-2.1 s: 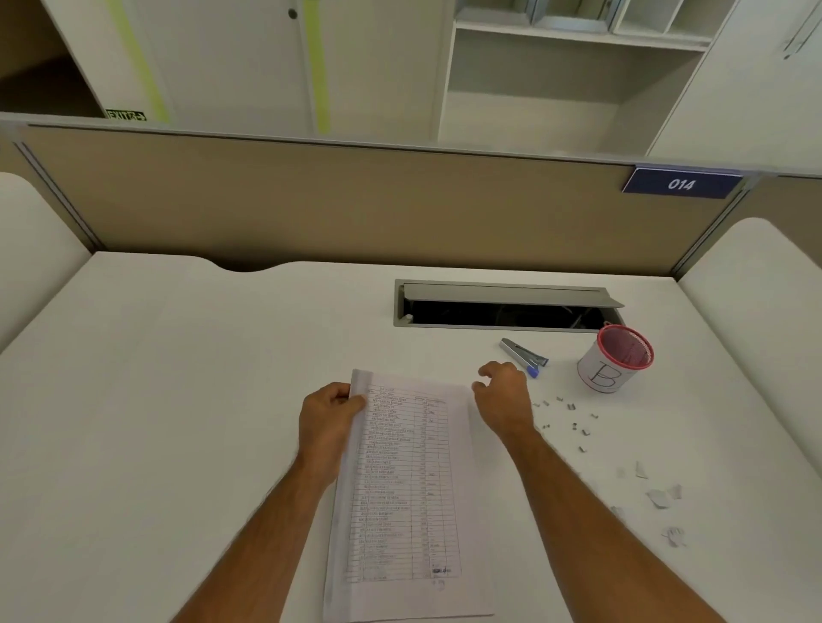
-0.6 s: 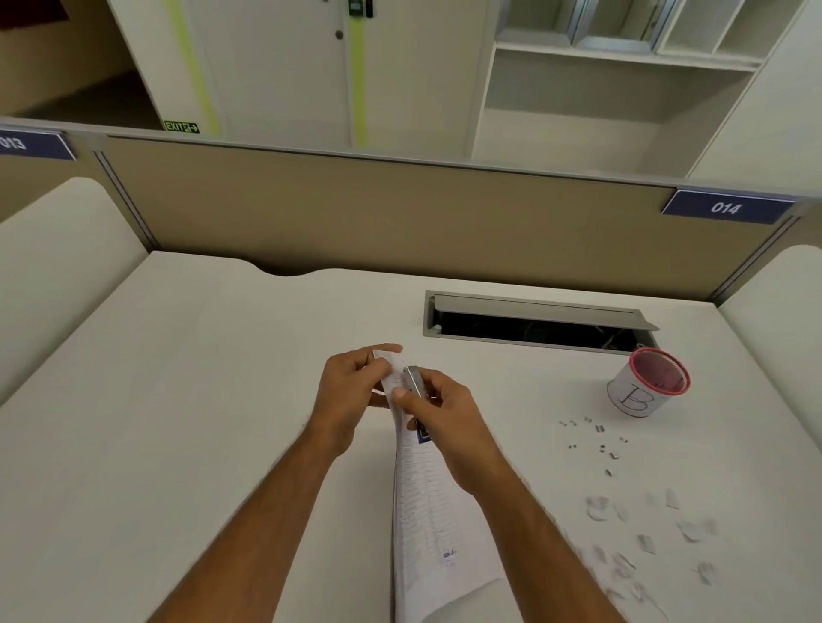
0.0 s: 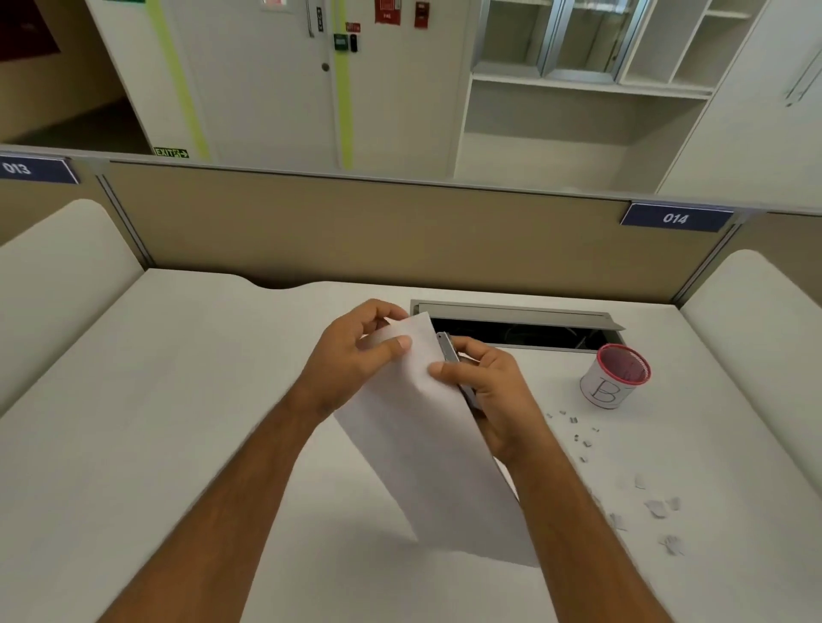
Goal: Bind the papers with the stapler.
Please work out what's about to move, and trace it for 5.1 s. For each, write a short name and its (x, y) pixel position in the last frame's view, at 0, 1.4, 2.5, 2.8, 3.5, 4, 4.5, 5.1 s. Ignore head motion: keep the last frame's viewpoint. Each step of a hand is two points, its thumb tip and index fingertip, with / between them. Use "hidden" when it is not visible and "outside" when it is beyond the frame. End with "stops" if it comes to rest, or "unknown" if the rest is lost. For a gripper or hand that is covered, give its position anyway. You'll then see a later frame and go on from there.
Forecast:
stack of printed papers: (434, 443) (413, 507) (424, 490) (423, 495) (414, 511) (426, 492) (428, 470) (407, 426)
small silver and blue stapler: (453, 362) (466, 414) (448, 418) (439, 418) (459, 407) (468, 412) (445, 403) (438, 366)
left hand: (406, 337)/(405, 321) (410, 398)/(402, 397) (427, 396)/(418, 383) (420, 394)/(417, 391) (411, 394)/(407, 398) (411, 376)/(413, 382) (431, 356)/(423, 383) (389, 327)/(405, 329)
right hand: (428, 373)/(425, 348) (458, 413)/(462, 394) (437, 414)/(442, 402) (435, 417)/(437, 402) (447, 406)/(451, 392) (442, 407)/(448, 397) (439, 399)/(439, 419) (420, 363)/(429, 336)

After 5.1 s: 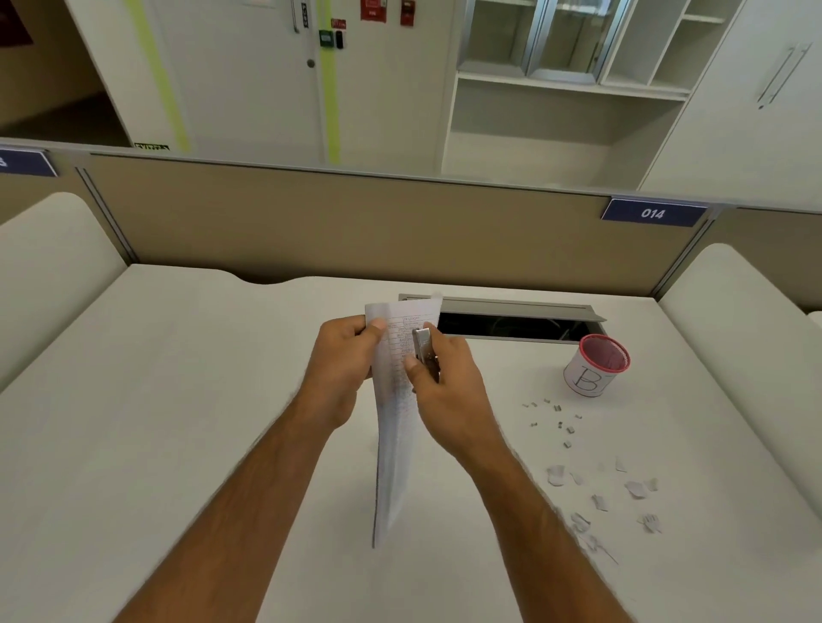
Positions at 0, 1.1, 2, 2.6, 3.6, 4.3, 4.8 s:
stack of printed papers: (396, 411) (422, 444) (422, 430) (421, 424) (420, 404) (427, 383) (426, 382)
small silver and blue stapler: (425, 351) (422, 371) stops
left hand: (377, 316)/(393, 318) (393, 339)/(399, 343) (401, 338)/(404, 345) (397, 337)/(401, 343) (390, 333)/(395, 346) (395, 339)/(394, 344) (396, 343)/(385, 338)
right hand: (408, 349)/(416, 324) (410, 370)/(414, 353) stops

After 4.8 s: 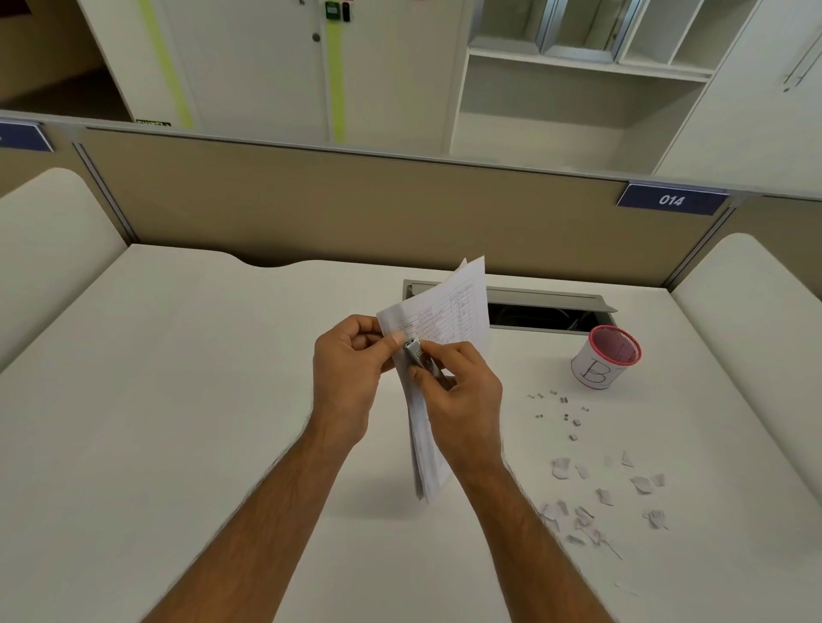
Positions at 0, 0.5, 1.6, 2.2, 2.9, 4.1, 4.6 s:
stack of printed papers: (432, 372) (429, 369) (430, 348) (427, 359) (424, 340) (425, 340) (426, 459)
small silver and blue stapler: (425, 358) (426, 364) (411, 362) (420, 337) (434, 338) (498, 326) (485, 343)
left hand: (401, 332)/(390, 326) (398, 333)/(388, 326) (391, 333)/(386, 327) (391, 326)/(386, 322) (389, 326)/(387, 328) (377, 294)/(374, 292) (351, 383)/(352, 381)
right hand: (415, 362)/(422, 343) (416, 363)/(421, 342) (413, 352)/(417, 336) (403, 331)/(406, 335) (417, 332)/(415, 347) (469, 316)/(464, 324) (458, 343)/(454, 349)

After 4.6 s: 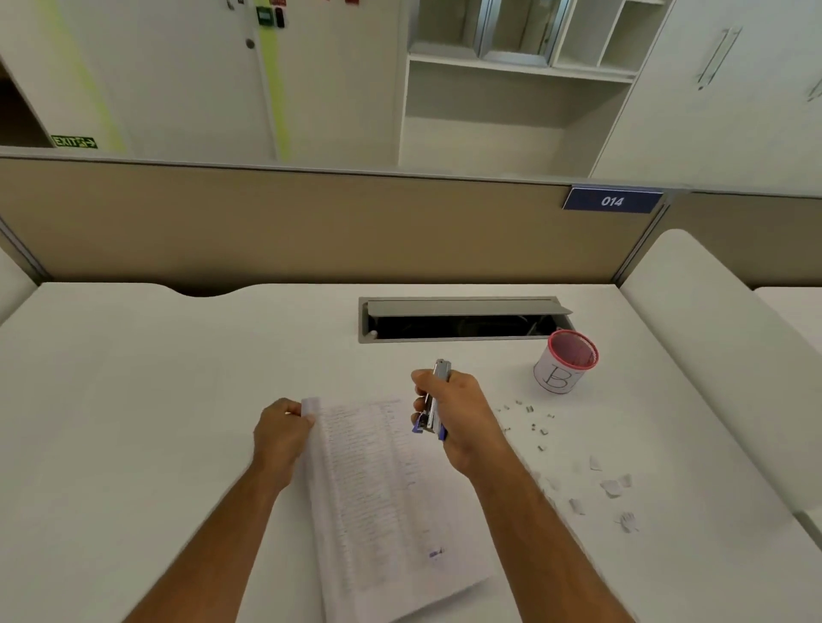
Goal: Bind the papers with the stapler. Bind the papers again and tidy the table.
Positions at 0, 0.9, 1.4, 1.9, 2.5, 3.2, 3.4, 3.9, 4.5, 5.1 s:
stack of printed papers: (392, 504) (394, 455) stops
small silver and blue stapler: (434, 399) (435, 412) (428, 420) (442, 372) (447, 366) (468, 373) stops
left hand: (307, 420)/(309, 418) (382, 394)/(381, 389) (401, 399)/(406, 401) (405, 377)/(411, 379) (419, 359)/(423, 363) (462, 352)/(467, 355) (488, 348)/(495, 350) (511, 341)/(516, 343) (413, 388)/(412, 378) (332, 460)/(301, 448)
right hand: (416, 372)/(412, 378) (421, 400)/(421, 404) (413, 401)/(412, 408) (436, 375)/(443, 363) (447, 364)/(447, 355) (477, 353)/(469, 355) (522, 341)/(517, 346) (572, 340)/(577, 336) (458, 402)/(466, 401) (386, 463)/(428, 434)

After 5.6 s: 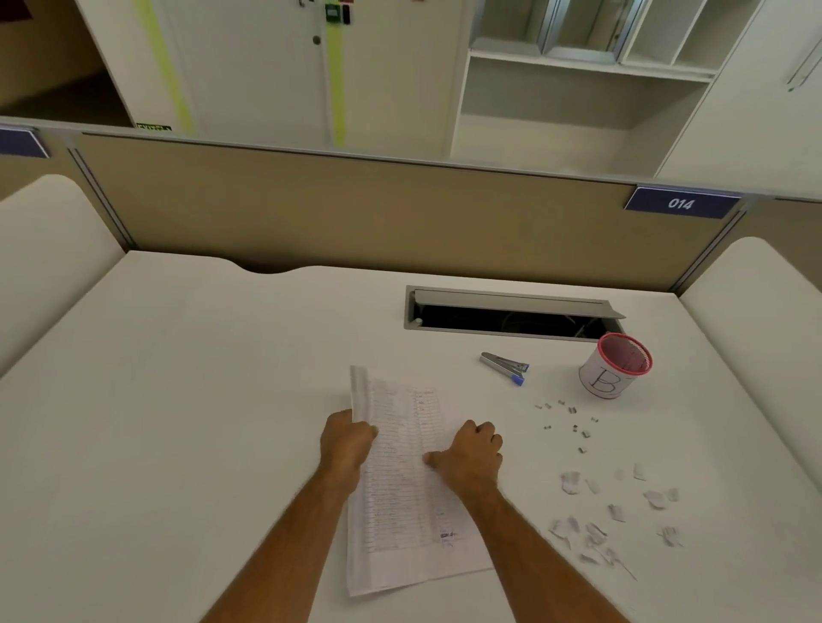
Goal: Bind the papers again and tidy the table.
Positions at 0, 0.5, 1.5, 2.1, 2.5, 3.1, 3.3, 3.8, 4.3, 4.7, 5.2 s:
stack of printed papers: (411, 482) (444, 371) (453, 367) (449, 405) (444, 418) (434, 432) (433, 424) (436, 394) (441, 406) (440, 438) (442, 484)
small silver and blue stapler: (506, 367) (506, 367) (506, 367) (506, 367) (506, 367) (506, 367) (506, 367) (494, 359) (493, 319) (426, 318) (427, 332)
left hand: (376, 431)/(377, 419) (394, 345)/(392, 322) (393, 358)/(391, 351) (377, 411)/(375, 386) (391, 367)/(379, 373) (382, 363)/(392, 360) (386, 364)/(395, 364) (389, 355)/(398, 354) (393, 363)/(402, 358) (403, 373)/(412, 370) (405, 390)/(416, 389)
right hand: (421, 451)/(466, 429) (487, 365)/(487, 347) (494, 360)/(487, 344) (445, 376)/(448, 360) (466, 396)/(470, 374) (459, 407)/(466, 400) (498, 371)/(495, 373) (497, 360)/(493, 354) (502, 306)/(497, 308) (430, 298)/(435, 293) (424, 313)/(428, 304)

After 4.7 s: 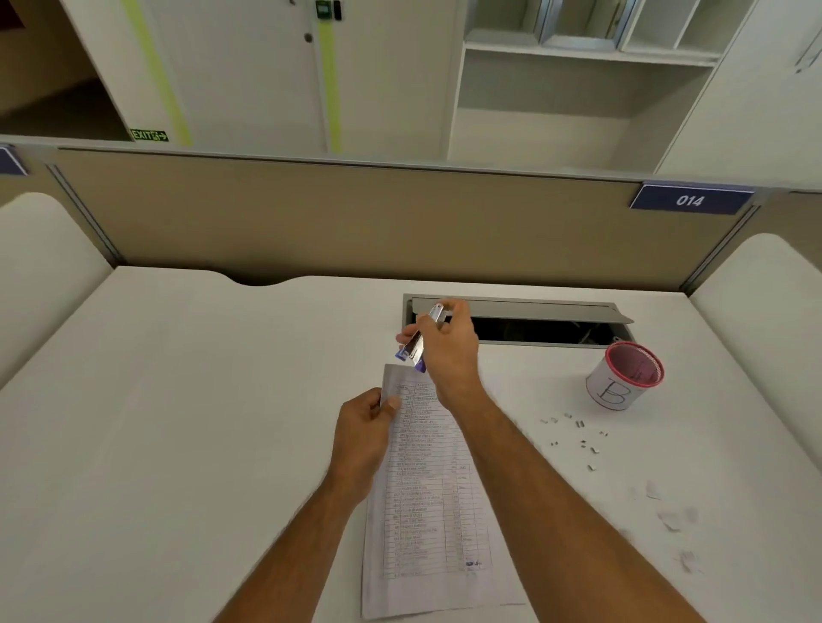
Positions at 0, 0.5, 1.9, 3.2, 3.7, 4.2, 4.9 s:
stack of printed papers: (434, 491) (438, 523) (457, 552) (440, 531) (428, 509) (421, 495) (432, 439)
small silver and blue stapler: (421, 338) (422, 356) (432, 366) (455, 370) (464, 368) (475, 350) (519, 351)
left hand: (399, 397)/(408, 393) (400, 417)/(412, 414) (425, 421)/(437, 435) (413, 418)/(412, 411) (393, 406)/(392, 406) (380, 404)/(382, 408) (410, 352)/(411, 356)
right hand: (425, 316)/(430, 310) (418, 333)/(423, 324) (431, 337)/(426, 368) (487, 330)/(468, 340) (487, 334)/(468, 342) (474, 353)/(468, 361) (528, 361)/(523, 353)

